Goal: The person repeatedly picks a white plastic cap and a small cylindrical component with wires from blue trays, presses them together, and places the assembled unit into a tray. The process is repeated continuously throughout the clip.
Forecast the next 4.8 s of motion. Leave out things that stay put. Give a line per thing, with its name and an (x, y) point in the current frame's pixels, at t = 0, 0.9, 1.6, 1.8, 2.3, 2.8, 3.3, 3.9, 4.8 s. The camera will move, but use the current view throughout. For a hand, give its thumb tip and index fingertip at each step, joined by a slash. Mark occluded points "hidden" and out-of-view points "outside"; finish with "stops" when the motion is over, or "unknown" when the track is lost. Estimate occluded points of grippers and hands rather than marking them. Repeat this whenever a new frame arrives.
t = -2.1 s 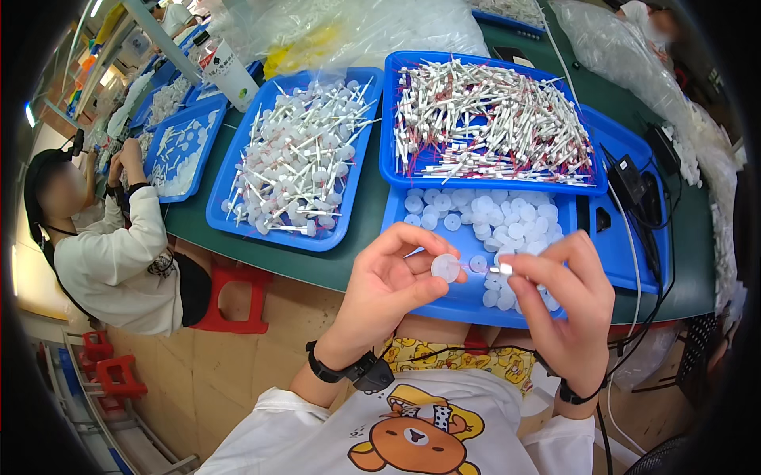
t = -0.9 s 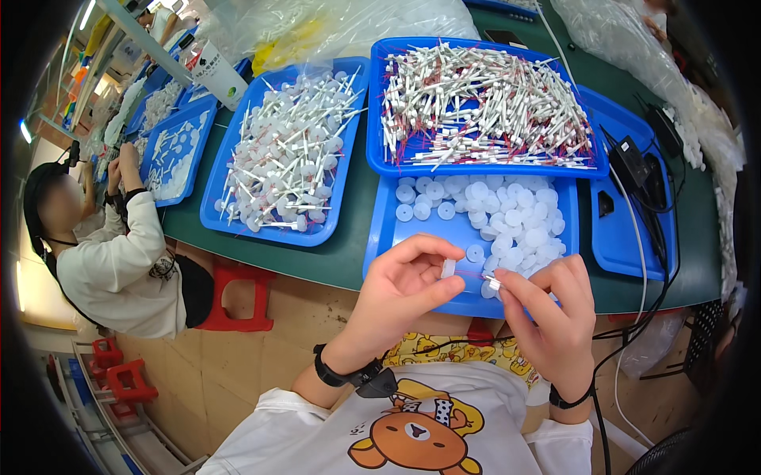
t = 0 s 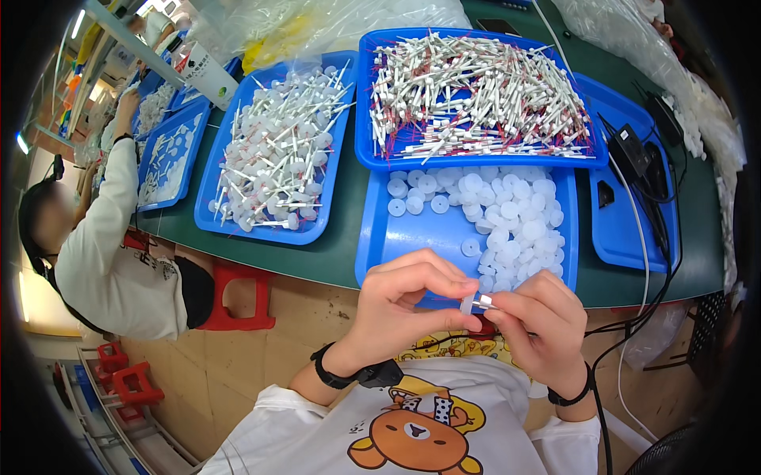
translucent white plastic cap: (471, 247) (471, 247) (464, 245) (462, 244) (447, 283) (466, 302) (478, 307) (474, 331) hidden
white cylindrical component with red wires: hidden hidden hidden hidden (550, 304) (550, 317) (521, 322) (511, 330) hidden
left hand: (470, 326)/(470, 297) (349, 212)/(345, 180) (471, 269)/(477, 247) (467, 259)/(468, 235) (444, 318)/(439, 263) (459, 334)/(460, 279) (473, 330)/(481, 287) (470, 349)/(482, 316) (318, 137)/(301, 90)
right hand: (484, 314)/(488, 299) (526, 233)/(532, 225) (448, 143)/(440, 135) (456, 132)/(446, 121) (510, 309)/(534, 283) (513, 317)/(537, 299) (498, 315)/(506, 302) (490, 336)/(494, 321) (527, 264)/(525, 245)

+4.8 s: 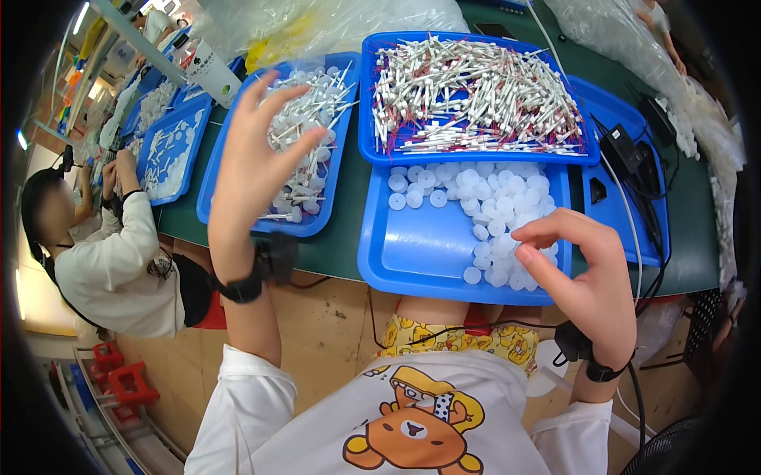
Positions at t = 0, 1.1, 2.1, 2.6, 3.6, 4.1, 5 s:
translucent white plastic cap: hidden hidden (450, 270) (452, 269) (457, 264) (468, 278) (480, 306)
white cylindrical component with red wires: hidden hidden (521, 296) (508, 282) (497, 292) (509, 302) (509, 316)
left hand: (324, 132)/(308, 87) (481, 279)/(484, 253) (466, 296)/(441, 259) (454, 282)/(451, 253) (466, 270)/(454, 253) (477, 299)/(461, 260) (491, 359)/(480, 297)
right hand: (523, 253)/(521, 234) (518, 106)/(520, 103) (526, 300)/(530, 288) (512, 289)/(517, 276) (520, 335)/(514, 289) (515, 332)/(519, 300) (487, 331)/(502, 303)

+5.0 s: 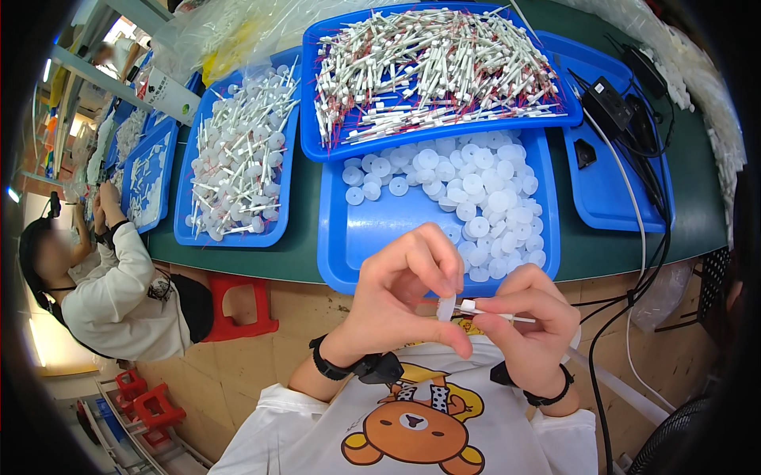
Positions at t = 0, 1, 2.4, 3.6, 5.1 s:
translucent white plastic cap: (446, 306) (473, 315) hidden hidden hidden
left hand: (465, 364)/(443, 297) (472, 328)/(466, 307) (443, 243)/(439, 223) (435, 235)/(430, 221) (439, 246)/(430, 222)
right hand: (463, 330)/(475, 300) (485, 316)/(488, 305) (535, 316)/(533, 309) (567, 271)/(566, 265) (475, 37)/(481, 33)

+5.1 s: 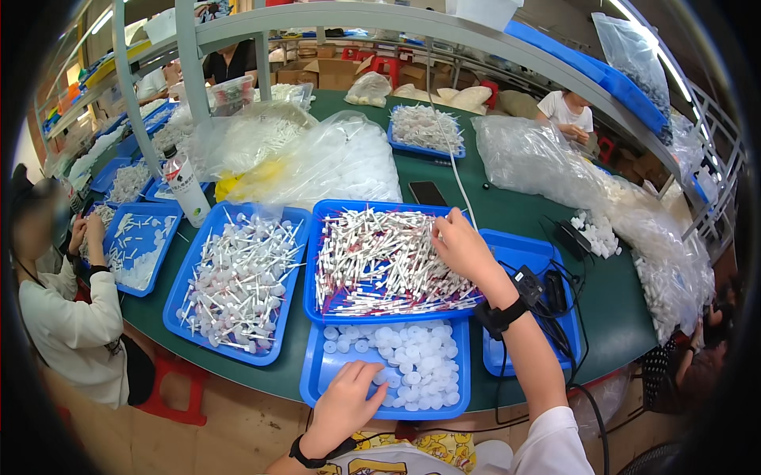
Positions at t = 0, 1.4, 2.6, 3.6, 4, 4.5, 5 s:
translucent white plastic cap: hidden (402, 400) (408, 393) (410, 388) (415, 392) (420, 403) (432, 422)
white cylindrical component with red wires: hidden (456, 392) (477, 388) (456, 401) (451, 405) (442, 407) (447, 417)
left hand: (386, 385)/(381, 369) (399, 406)/(401, 387) (407, 400)/(397, 388) (408, 391)/(406, 381) (418, 403)/(411, 384) (421, 420)/(421, 393) (432, 431)/(434, 411)
right hand: (436, 237)/(441, 233) (445, 395)/(448, 385) (462, 389)/(470, 381) (433, 401)/(445, 388) (430, 406)/(439, 393) (437, 410)/(442, 396) (440, 423)/(440, 412)

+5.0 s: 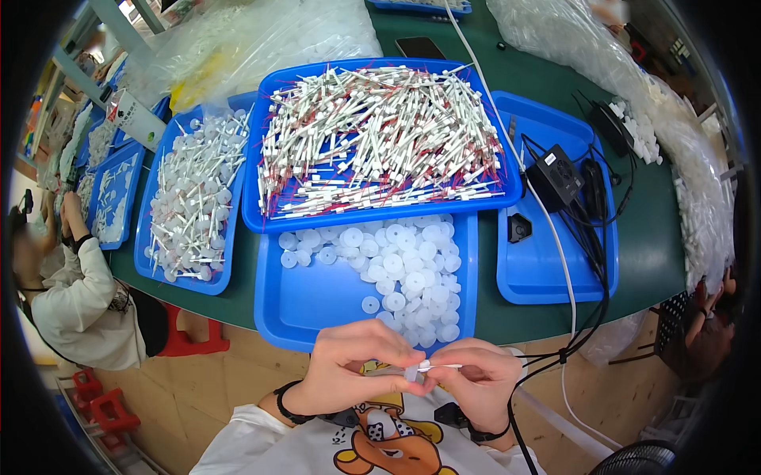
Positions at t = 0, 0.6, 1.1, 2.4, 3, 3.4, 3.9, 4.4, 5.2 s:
translucent white plastic cap: (414, 373) (219, 244) hidden hidden hidden hidden hidden hidden hidden
white cylindrical component with red wires: (435, 366) (236, 232) hidden hidden hidden hidden hidden hidden hidden
translucent white plastic cap: hidden hidden hidden (377, 336) (381, 319) (392, 328) (394, 335) (397, 340) (397, 348)
white cylindrical component with red wires: hidden hidden hidden (459, 338) (448, 344) (460, 334) (459, 333) (434, 351) (407, 357)
left hand: (414, 384)/(416, 358) (236, 262)/(213, 234) (378, 311)/(379, 280) (378, 362)/(368, 316) (385, 345)/(377, 302) (395, 352)/(398, 312) (397, 357)/(398, 319) (400, 365)/(401, 326) (395, 368)/(397, 335)
right hand: (426, 372)/(426, 358) (456, 320)/(468, 282) (459, 225)/(462, 215) (444, 341)/(465, 320) (432, 345)/(447, 329) (443, 338)/(459, 321) (446, 337)/(459, 322) (423, 350)/(431, 339) (434, 376)/(417, 347)

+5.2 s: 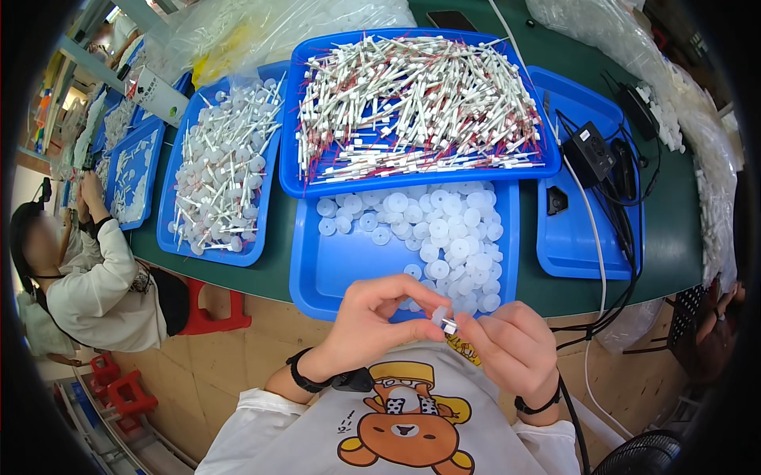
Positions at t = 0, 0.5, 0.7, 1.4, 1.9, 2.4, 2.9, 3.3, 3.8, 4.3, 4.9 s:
translucent white plastic cap: hidden hidden hidden hidden hidden (400, 279) (407, 277) (396, 276) (393, 290) (418, 311) (418, 328)
white cylindrical component with red wires: hidden hidden hidden hidden hidden hidden hidden (423, 140) (460, 295) (437, 314) (428, 329)
left hand: (438, 339)/(442, 303) (434, 341)/(431, 313) (428, 338)/(423, 311) (358, 284)/(358, 254) (413, 300)/(406, 291) (400, 289)/(404, 272) (404, 290)/(409, 267) (388, 290)/(394, 257) (382, 298)/(391, 269) (405, 330)/(413, 289) (410, 342)/(409, 319)
right hand: (474, 347)/(463, 316) (449, 332)/(449, 314) (444, 332)/(441, 314) (491, 257)/(494, 244) (464, 155)/(463, 144) (398, 161)/(395, 147) (369, 157)/(374, 152) (465, 175)/(453, 149) (483, 311)/(480, 294) (456, 334)/(448, 305) (432, 334)/(423, 331)

